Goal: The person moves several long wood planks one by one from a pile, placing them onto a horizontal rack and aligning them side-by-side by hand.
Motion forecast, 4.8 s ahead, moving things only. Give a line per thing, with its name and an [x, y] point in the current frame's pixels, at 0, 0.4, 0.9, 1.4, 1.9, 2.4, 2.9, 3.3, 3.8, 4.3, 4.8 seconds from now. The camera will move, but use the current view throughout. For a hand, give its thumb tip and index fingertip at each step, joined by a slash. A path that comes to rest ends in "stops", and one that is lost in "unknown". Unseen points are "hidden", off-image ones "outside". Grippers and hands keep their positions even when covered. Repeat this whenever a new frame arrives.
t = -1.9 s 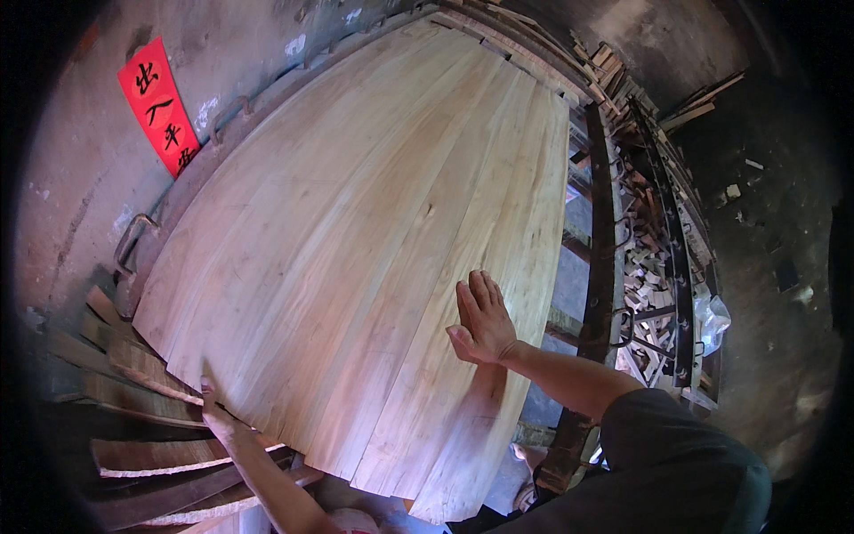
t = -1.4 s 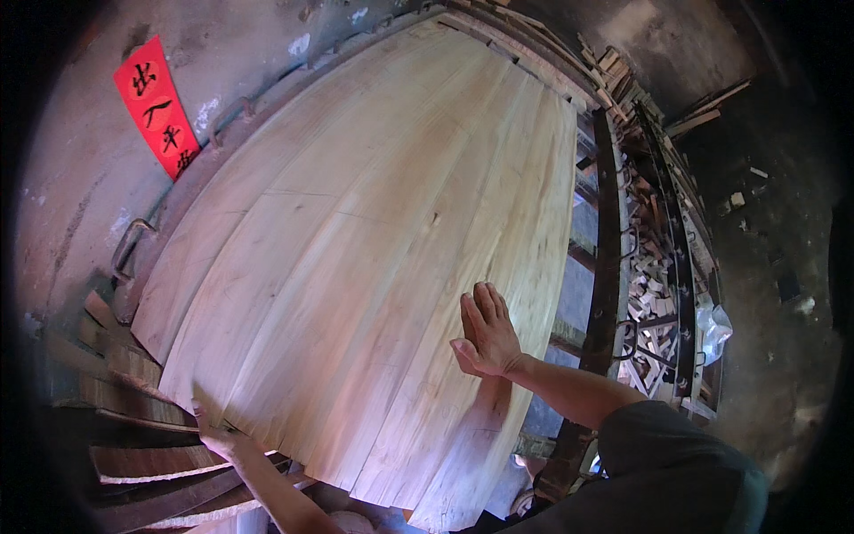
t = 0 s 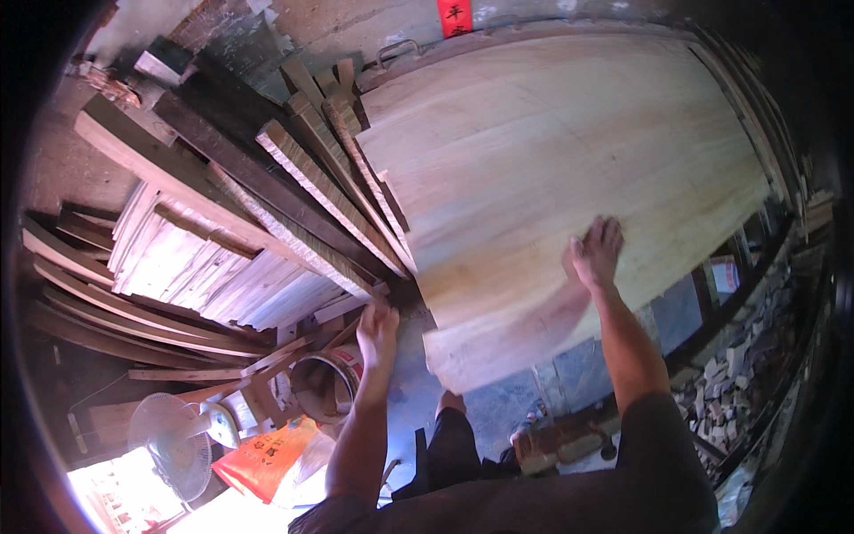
large triangular wooden square: hidden hidden hidden [787, 133] [787, 133] [787, 133] [789, 126] hidden [782, 135] [740, 129] [715, 137]
left hand: [391, 314]/[386, 315] [411, 506]/[395, 495] [457, 445]/[452, 436] [721, 401]/[731, 385] [740, 327]/[739, 316] [784, 257]/[784, 252] [796, 231]/[794, 222] unknown
right hand: [574, 238]/[602, 218] [591, 395]/[587, 370] [640, 480]/[641, 472] [693, 454]/[698, 445] [776, 360]/[778, 351] [797, 266]/[797, 266] [807, 201]/[803, 198] unknown

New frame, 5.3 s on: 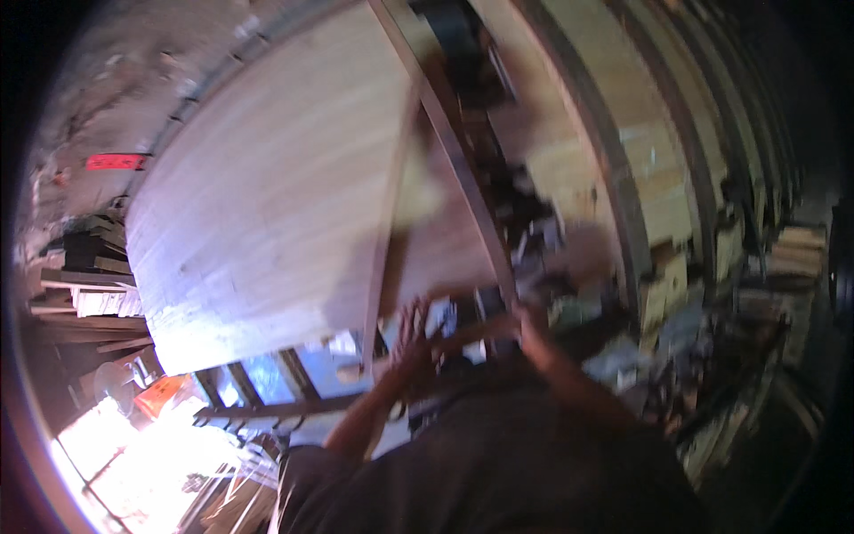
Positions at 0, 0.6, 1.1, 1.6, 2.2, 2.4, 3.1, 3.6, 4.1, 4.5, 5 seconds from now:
large triangular wooden square: [420, 214] [421, 223] [335, 366] [232, 360] [218, 307] [193, 309] [345, 156] [378, 97] [400, 94] [393, 98] [386, 91]
left hand: [442, 349]/[445, 324] [432, 358]/[430, 347] [333, 505]/[320, 495] outside/[224, 504] [210, 487]/[187, 442] [170, 460]/[165, 447] [301, 190]/[280, 172] [392, 159]/[369, 140] [318, 327]/[308, 340] [315, 317]/[318, 319] [383, 147]/[352, 129]
right hand: [513, 301]/[510, 305] [513, 300]/[504, 296] [487, 282]/[497, 237] [514, 242]/[567, 199] [409, 163]/[401, 135] [354, 176]/[347, 163] [474, 271]/[489, 256] [463, 235]/[470, 182] [489, 221]/[485, 185] [489, 220]/[491, 173] [483, 230]/[489, 186]

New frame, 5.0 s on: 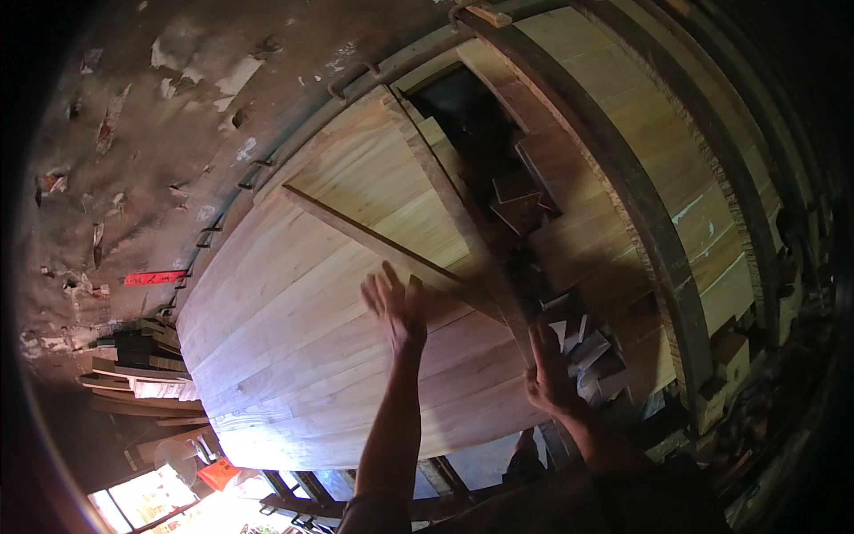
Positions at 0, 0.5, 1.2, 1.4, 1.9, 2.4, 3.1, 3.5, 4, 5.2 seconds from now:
large triangular wooden square: [407, 227] [418, 218] [456, 248] [456, 256] [420, 235] [422, 227] [427, 225] [460, 257] [454, 258] [429, 233]
left hand: [417, 287]/[381, 269] [427, 249]/[396, 236] [418, 247]/[395, 231] [417, 248]/[390, 233] [424, 257]/[392, 241] [430, 249]/[398, 235] [425, 247]/[395, 232] [418, 245]/[392, 228] [424, 239]/[394, 226] outside
right hand: [534, 367]/[536, 326] [537, 364]/[538, 318] [544, 377]/[545, 344] [557, 423]/[562, 393] [558, 450]/[575, 419] [562, 438]/[572, 409] [558, 437]/[569, 412] [558, 434]/[570, 398] [585, 428]/[589, 407] [546, 501]/[544, 483]

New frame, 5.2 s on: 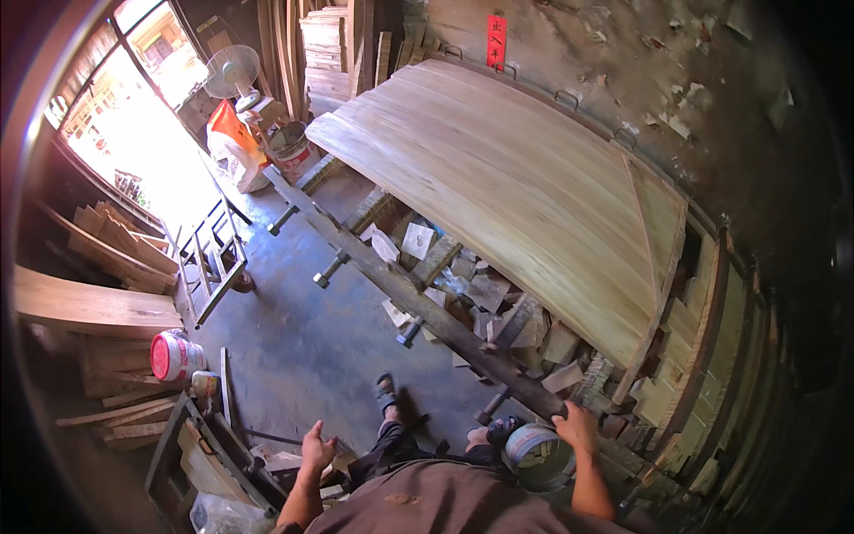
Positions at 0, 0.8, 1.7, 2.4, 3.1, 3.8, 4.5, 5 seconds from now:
large triangular wooden square: [654, 247] [654, 247] [654, 247] [654, 247] [654, 247] [635, 230] [635, 240] [629, 246]
left hand: [335, 440]/[319, 424] [262, 372]/[255, 361] [270, 187]/[273, 182] [296, 240]/[299, 227] [334, 240]/[339, 230] [317, 257]/[313, 255] [280, 245]/[282, 238] [269, 244]/[273, 237]
right hand: [556, 419]/[567, 402] [419, 303]/[433, 287] [457, 315]/[475, 317] [575, 263]/[591, 268] [588, 252]/[603, 248] [633, 265]/[638, 268] [570, 374]/[582, 380] [572, 400]/[577, 406]

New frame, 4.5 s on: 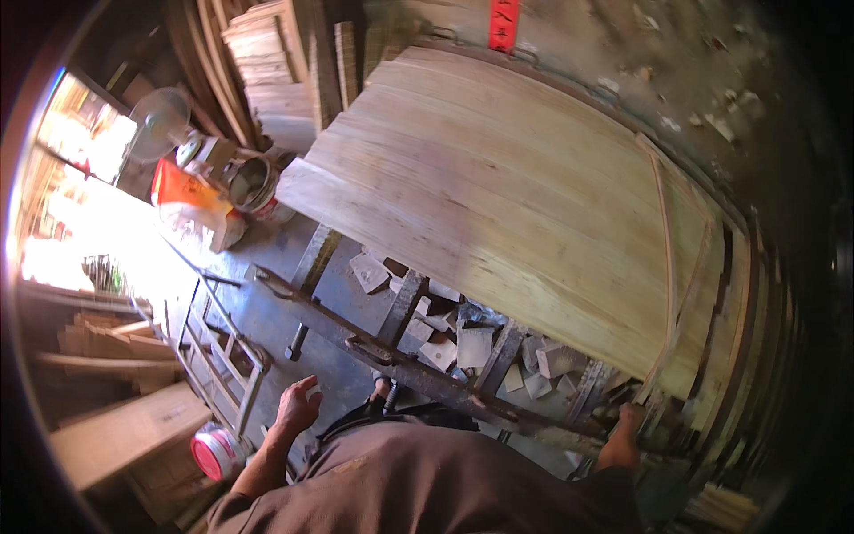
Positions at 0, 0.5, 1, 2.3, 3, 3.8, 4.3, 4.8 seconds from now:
long pale wood plank: [527, 187] [527, 187] [527, 187] [527, 187] [527, 187] [475, 190] [475, 204] [480, 209]
left hand: [318, 399]/[313, 382] [310, 410]/[306, 395] [289, 357]/[288, 344] [252, 186]/[261, 184] [274, 178]/[289, 186] [312, 132]/[326, 142] [318, 139]/[337, 153] [333, 119]/[348, 133]
right hand: [629, 395]/[639, 395] [630, 410]/[634, 414] [529, 404]/[546, 397] [279, 297]/[291, 296] [276, 299]/[288, 295] [274, 299]/[288, 292] [273, 304]/[286, 297] [273, 308]/[286, 303]

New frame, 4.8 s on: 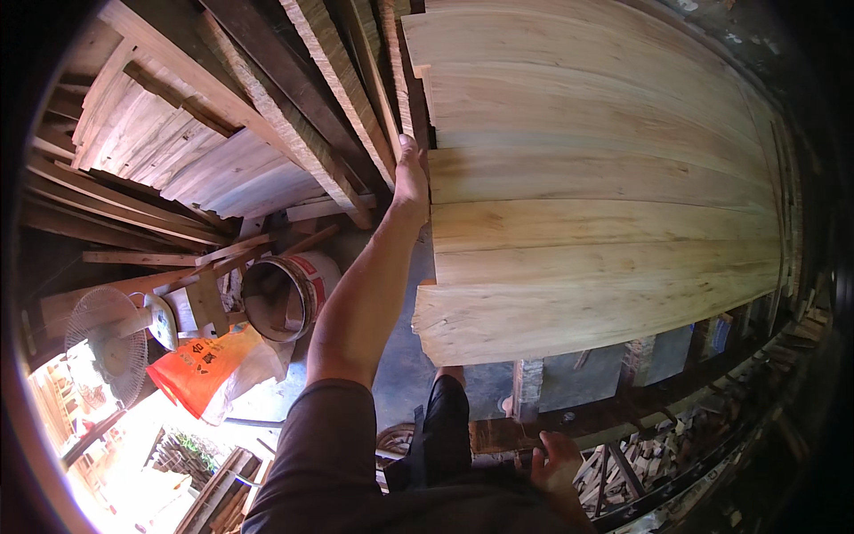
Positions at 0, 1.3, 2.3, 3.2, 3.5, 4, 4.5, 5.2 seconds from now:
long pale wood plank: [614, 174] [650, 136] stops
left hand: [398, 135]/[417, 142] [358, 253]/[376, 241] [376, 279]/[399, 270] [467, 380]/[460, 359] [629, 421]/[631, 399] [719, 375]/[725, 358] [774, 332]/[774, 315] [774, 279]/[776, 262]
right hand: [535, 453]/[544, 437] [535, 454]/[543, 436] [534, 451]/[543, 433] [606, 477]/[619, 464] [681, 477]/[690, 465] [744, 425]/[750, 416] [767, 325]/[774, 308] [766, 311]/[768, 301]

